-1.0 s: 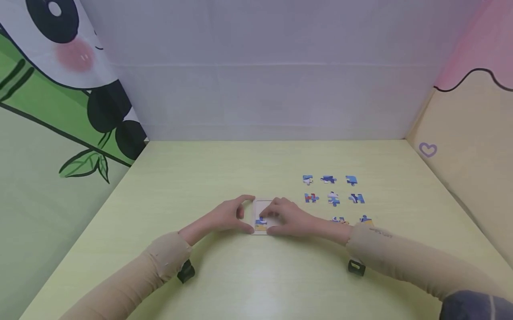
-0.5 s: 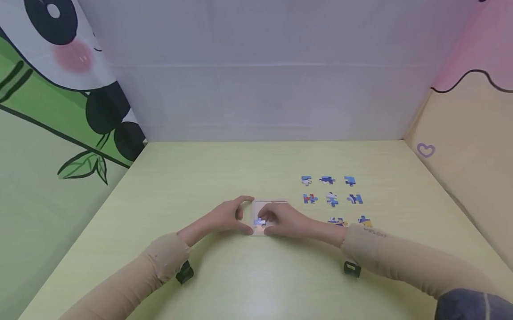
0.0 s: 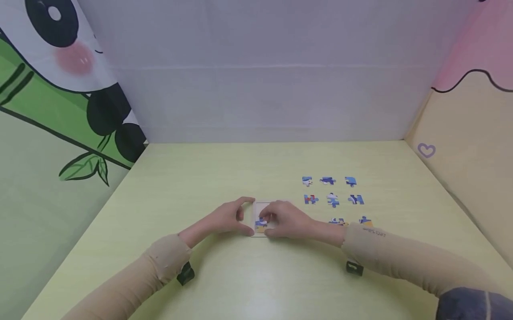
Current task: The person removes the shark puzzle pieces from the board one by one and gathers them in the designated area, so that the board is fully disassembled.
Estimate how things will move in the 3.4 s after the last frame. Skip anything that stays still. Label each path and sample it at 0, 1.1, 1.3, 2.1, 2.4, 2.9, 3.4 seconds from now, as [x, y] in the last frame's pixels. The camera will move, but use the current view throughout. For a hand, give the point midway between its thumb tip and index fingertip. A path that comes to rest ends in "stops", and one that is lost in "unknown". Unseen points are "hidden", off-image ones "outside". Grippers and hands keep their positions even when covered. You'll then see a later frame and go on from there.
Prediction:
blue and yellow puzzle piece: [261, 227] [285, 225] [290, 225] [310, 222] stops
right hand: [256, 224] [279, 223] [284, 224] [303, 221] stops

